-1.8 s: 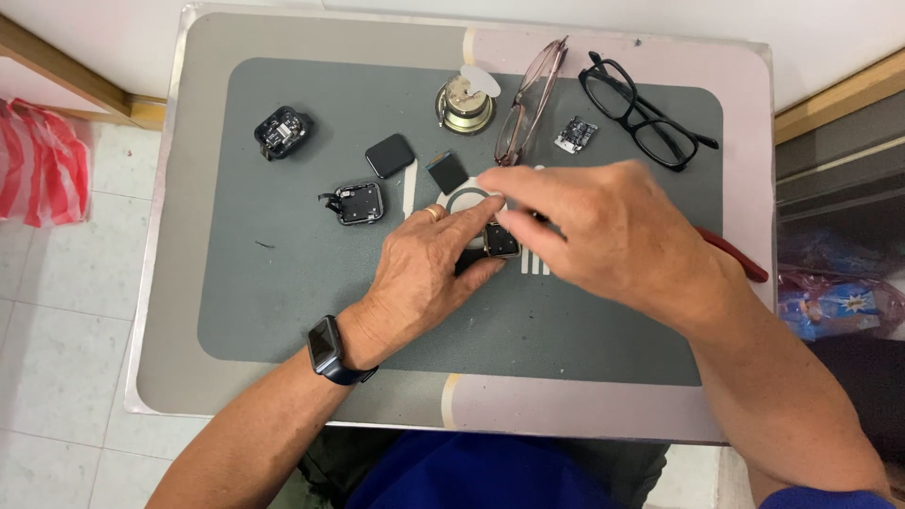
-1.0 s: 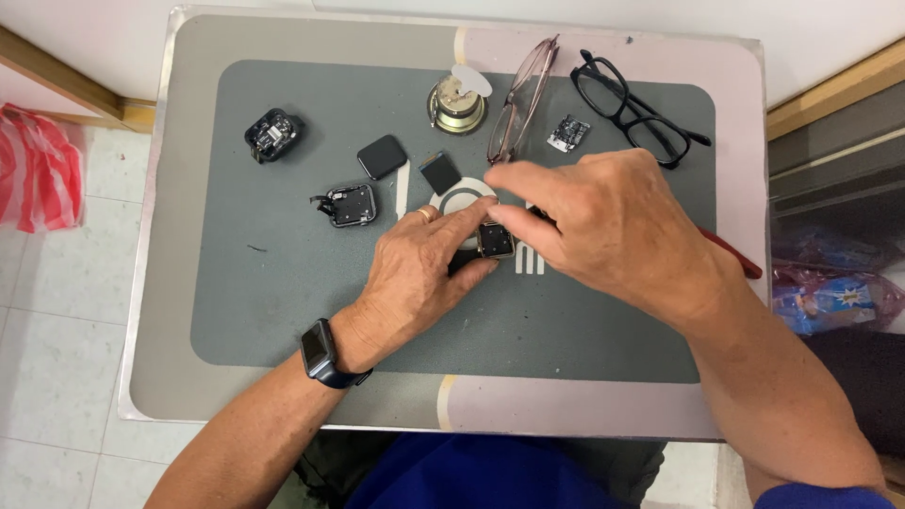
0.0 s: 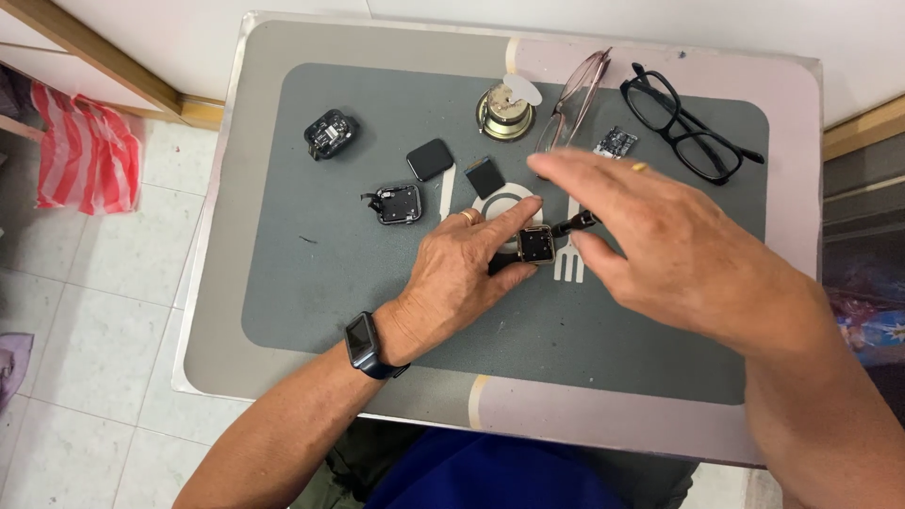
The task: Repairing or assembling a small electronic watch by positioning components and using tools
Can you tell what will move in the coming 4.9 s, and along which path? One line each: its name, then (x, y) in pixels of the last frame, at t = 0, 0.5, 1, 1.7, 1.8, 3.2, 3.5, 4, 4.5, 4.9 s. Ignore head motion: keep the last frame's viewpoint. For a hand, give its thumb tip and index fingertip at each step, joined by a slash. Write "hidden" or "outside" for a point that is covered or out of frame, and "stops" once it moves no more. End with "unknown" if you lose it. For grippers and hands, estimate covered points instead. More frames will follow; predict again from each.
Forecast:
right hand: (583, 234)/(533, 163) (572, 212)/(539, 154) (563, 231)/(523, 194) (590, 230)/(558, 205) (571, 221)/(574, 218) (561, 209)/(608, 232) (569, 223)/(537, 199) (569, 205)/(550, 178) (576, 239)/(521, 191) (568, 229)/(526, 186)

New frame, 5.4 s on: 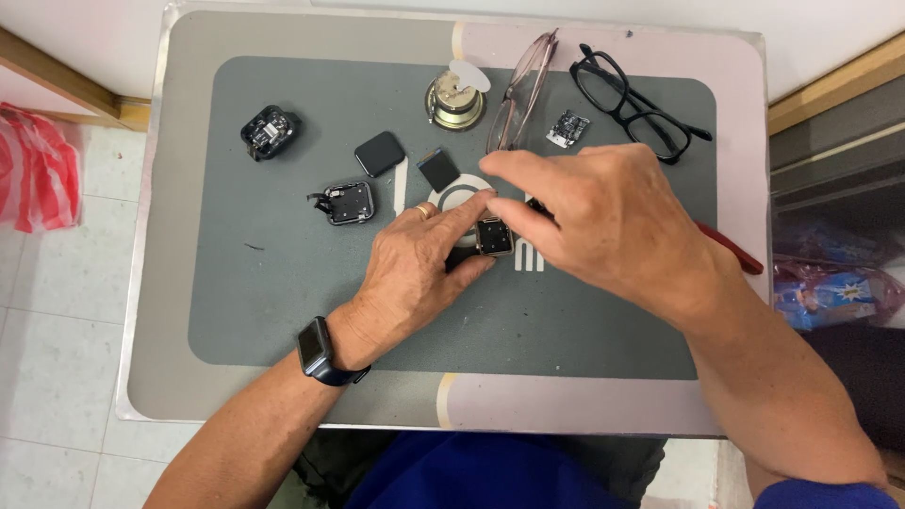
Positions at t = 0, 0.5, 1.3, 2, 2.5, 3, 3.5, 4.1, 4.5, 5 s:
right hand: (496, 201)/(493, 165) (502, 203)/(480, 147) (493, 193)/(486, 164) (514, 188)/(558, 207) (515, 206)/(470, 160) (518, 215)/(468, 179) (511, 192)/(494, 152) (507, 200)/(482, 179) (491, 200)/(501, 171) (532, 219)/(471, 173)

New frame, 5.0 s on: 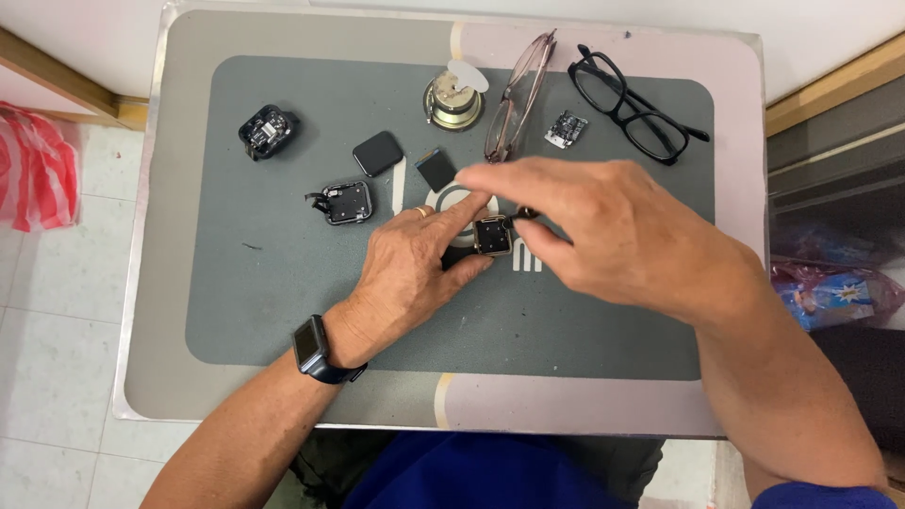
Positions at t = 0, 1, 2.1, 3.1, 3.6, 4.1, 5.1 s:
right hand: (528, 219)/(466, 173) (508, 202)/(508, 179) (492, 200)/(512, 181) (504, 222)/(474, 194) (514, 201)/(480, 151) (521, 224)/(467, 181) (522, 213)/(472, 176)

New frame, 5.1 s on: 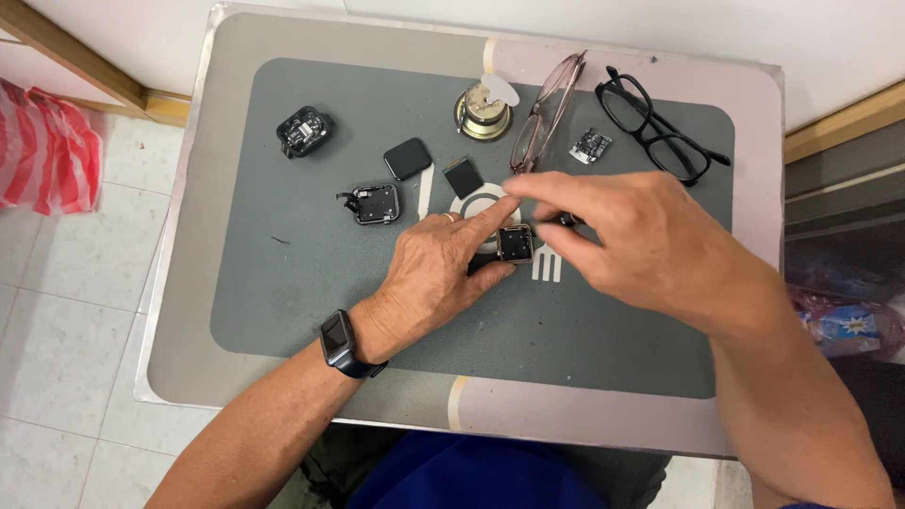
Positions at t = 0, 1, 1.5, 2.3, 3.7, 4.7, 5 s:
right hand: (551, 224)/(505, 185) (549, 228)/(499, 180) (540, 207)/(514, 199) (551, 195)/(518, 164) (539, 204)/(571, 219) (514, 209)/(517, 162) (529, 194)/(526, 177)

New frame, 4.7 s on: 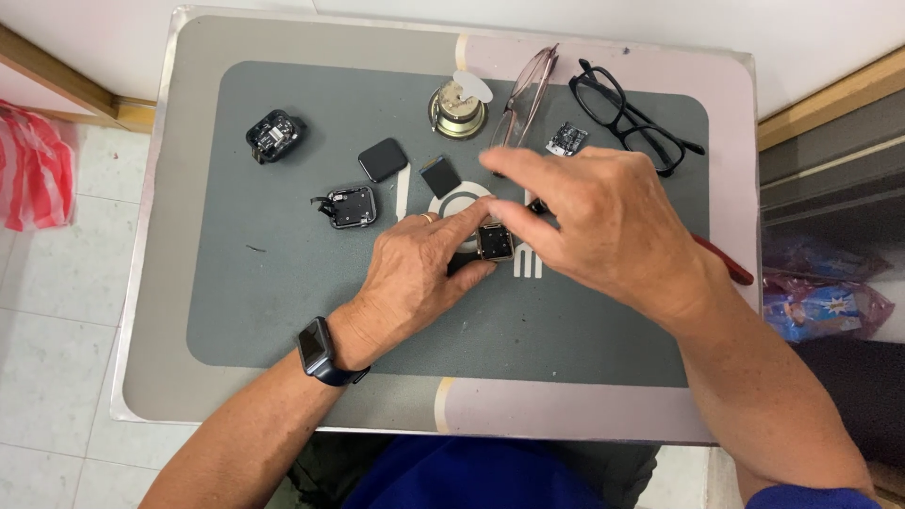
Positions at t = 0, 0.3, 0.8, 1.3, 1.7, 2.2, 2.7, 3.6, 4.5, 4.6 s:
right hand: (489, 206)/(490, 158) (504, 190)/(499, 173) (518, 206)/(477, 147) (522, 227)/(461, 175) (508, 211)/(477, 180) (496, 214)/(470, 159) (501, 199)/(497, 171) (503, 228)/(466, 171) (528, 213)/(486, 172) (513, 222)/(475, 181)

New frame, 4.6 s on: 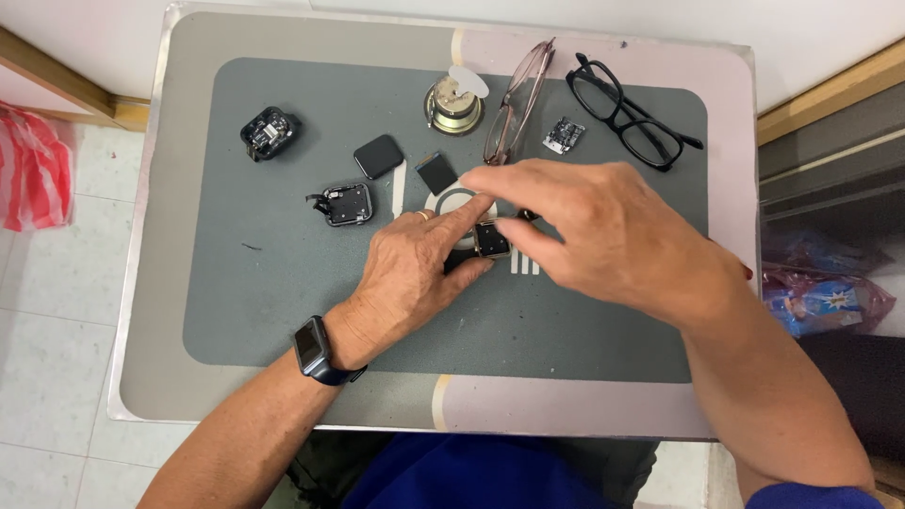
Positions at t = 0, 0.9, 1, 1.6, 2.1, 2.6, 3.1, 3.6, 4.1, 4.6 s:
right hand: (507, 221)/(469, 179) (512, 198)/(497, 155) (526, 215)/(475, 159) (507, 222)/(456, 177) (521, 204)/(553, 213) (515, 221)/(462, 176) (506, 219)/(465, 188) (494, 207)/(497, 172) (508, 216)/(460, 178) (497, 210)/(484, 155)

